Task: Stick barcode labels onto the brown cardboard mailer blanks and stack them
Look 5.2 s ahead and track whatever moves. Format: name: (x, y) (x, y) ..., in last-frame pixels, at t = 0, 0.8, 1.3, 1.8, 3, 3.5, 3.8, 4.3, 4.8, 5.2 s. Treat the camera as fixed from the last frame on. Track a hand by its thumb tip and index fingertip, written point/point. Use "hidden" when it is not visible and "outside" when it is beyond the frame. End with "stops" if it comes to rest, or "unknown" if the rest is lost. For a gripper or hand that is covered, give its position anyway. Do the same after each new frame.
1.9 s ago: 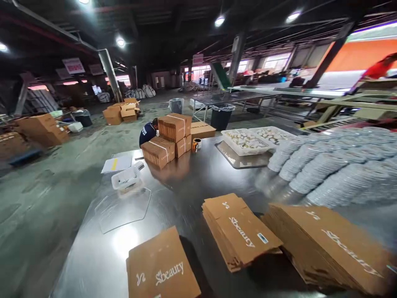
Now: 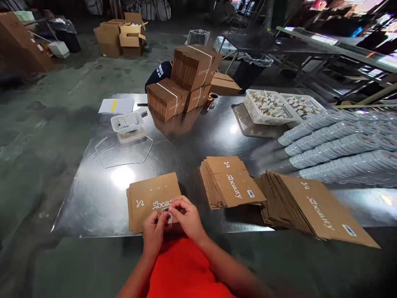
strip of barcode labels: (167, 219) (167, 215) (168, 214) (171, 215) hidden hidden hidden (182, 229) (177, 229) (174, 225)
brown cardboard mailer blank: (156, 201) (156, 201) (156, 201) (156, 201) (155, 192) (221, 170) (234, 181) stops
small barcode label: (166, 210) (172, 187) (172, 187) (172, 187) (162, 187) (246, 176) (250, 191) stops
left hand: (165, 212)/(161, 226) (168, 202)/(164, 213) (169, 202)/(164, 213) (171, 204)/(167, 213) unknown
right hand: (172, 204)/(173, 208) (175, 185)/(175, 188) (176, 185)/(174, 189) (174, 185)/(177, 184) (171, 198)/(169, 189) (246, 181)/(247, 180) (222, 194)/(223, 187) (181, 215)/(178, 213) (178, 213)/(176, 212) (176, 209)/(176, 213)

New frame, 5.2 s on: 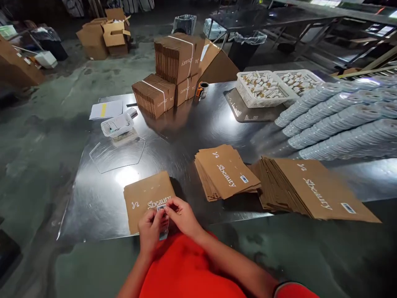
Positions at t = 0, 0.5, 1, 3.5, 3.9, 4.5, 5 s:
strip of barcode labels: (163, 223) (161, 215) (160, 214) (164, 223) (167, 226) (161, 226) (159, 216)
small barcode label: (161, 207) (165, 186) (166, 185) (248, 180) stops
small barcode label: hidden hidden hidden (162, 212) (162, 214) (158, 213) (165, 186)
left hand: (161, 209)/(159, 224) (160, 203)/(159, 215) (159, 201)/(159, 212) (161, 214)/(160, 214) (165, 216)/(162, 214) (159, 216)/(160, 226) (158, 208)/(156, 219)
right hand: (164, 208)/(166, 211) (167, 183)/(167, 186) (168, 184)/(168, 187) (164, 219)/(164, 213) (166, 214)/(163, 212) (160, 212)/(162, 213) (168, 183)/(168, 186)

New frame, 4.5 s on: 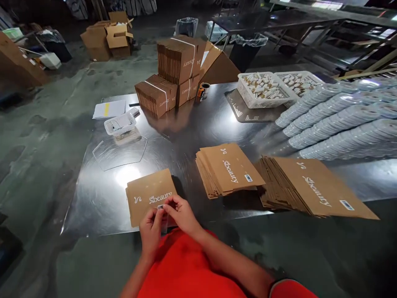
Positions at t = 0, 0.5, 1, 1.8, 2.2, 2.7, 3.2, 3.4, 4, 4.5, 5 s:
strip of barcode labels: (163, 219) (161, 210) (163, 210) (164, 210) (142, 215) (149, 213) (168, 214) (163, 216) (170, 210) (166, 215) (164, 214)
brown cardboard mailer blank: (153, 195) (153, 195) (153, 195) (153, 195) (153, 196) (218, 161) (238, 164) (235, 166) stops
small barcode label: (161, 207) (167, 182) (165, 182) (167, 180) (165, 180) (246, 164) (253, 177) (250, 178) stops
small barcode label: hidden hidden hidden hidden hidden hidden hidden hidden (167, 200) (161, 203) (167, 188)
left hand: (162, 209)/(162, 219) (160, 203)/(158, 214) (162, 203)/(160, 212) (163, 205)/(161, 214) (139, 204)/(137, 214) (144, 202)/(145, 209) (165, 202)/(166, 211) (161, 205)/(162, 214) (168, 201)/(167, 211) (161, 204)/(161, 206) (160, 203)/(159, 216)
right hand: (163, 205)/(165, 207) (169, 180)/(170, 183) (168, 180)/(168, 183) (172, 177)/(173, 173) (172, 192)/(172, 185) (236, 175)/(253, 172) (220, 174)/(231, 165) (216, 178)/(222, 168) (182, 199)/(178, 192) (164, 205)/(165, 201) (170, 187)/(170, 190)

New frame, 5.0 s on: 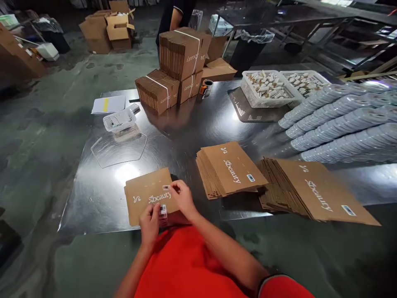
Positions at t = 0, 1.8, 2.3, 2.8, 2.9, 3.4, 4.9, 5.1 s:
strip of barcode labels: (163, 215) (143, 216) (147, 212) (168, 211) (172, 216) (172, 218) (160, 212) (160, 212)
brown cardboard mailer blank: (152, 195) (154, 194) (191, 162) (238, 168) stops
small barcode label: (166, 188) (165, 180) (218, 158) (257, 176) stops
small barcode label: hidden hidden hidden hidden hidden (164, 207) (166, 182) (167, 181)
left hand: (159, 203)/(158, 217) (136, 200)/(139, 203) (136, 198)/(137, 193) (165, 198)/(165, 196) (168, 199)/(168, 195) (170, 208)/(167, 208) (159, 200)/(157, 210) (159, 200)/(157, 210)
right hand: (170, 187)/(169, 190) (171, 188)/(172, 182) (221, 170)/(234, 159) (217, 183)/(217, 176) (190, 198)/(187, 187) (169, 203)/(169, 199) (167, 179)/(168, 182) (165, 180)/(169, 180)

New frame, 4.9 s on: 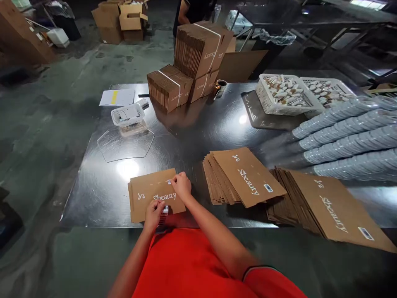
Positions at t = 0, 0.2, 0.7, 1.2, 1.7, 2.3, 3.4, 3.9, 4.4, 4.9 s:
strip of barcode labels: (164, 214) (164, 213) (151, 216) (146, 216) (172, 221) (178, 221) (161, 212) (161, 212) (161, 212) (150, 215)
brown cardboard mailer blank: (158, 195) (158, 195) (159, 195) (162, 190) (249, 176) stops
small barcode label: (170, 182) (171, 181) (169, 181) (174, 174) (269, 187) stops
small barcode label: hidden hidden hidden hidden hidden (173, 206) (170, 180) stops
left hand: (164, 201)/(161, 210) (164, 201)/(161, 210) (146, 201)/(147, 204) (138, 198)/(138, 197) (172, 204)/(171, 205) (175, 211)/(173, 206) (161, 197)/(163, 200) (161, 198)/(161, 205) (161, 198)/(163, 201) (146, 199)/(147, 205)
right hand: (172, 180)/(174, 183) (170, 180)/(174, 180) (180, 184)/(182, 178) (185, 191)/(189, 177) (234, 195)/(240, 188) (178, 209)/(175, 205) (173, 179)/(173, 182) (173, 180)/(172, 183) (171, 181)/(175, 181) (178, 181)/(180, 176)

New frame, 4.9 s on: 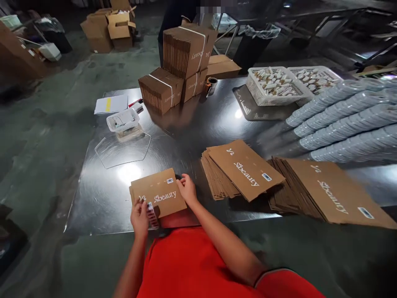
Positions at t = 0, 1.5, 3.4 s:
strip of barcode labels: (152, 216) (180, 215) (161, 214)
brown cardboard mailer blank: (159, 195) (249, 170) (249, 170)
small barcode label: (170, 180) (271, 182) (271, 182)
small barcode label: hidden (174, 202) (169, 180)
left hand: (147, 200)/(149, 207) (176, 206)/(174, 208) (160, 198)/(159, 207)
right hand: (177, 180)/(179, 175) (177, 203)/(176, 198) (171, 179)/(173, 175)

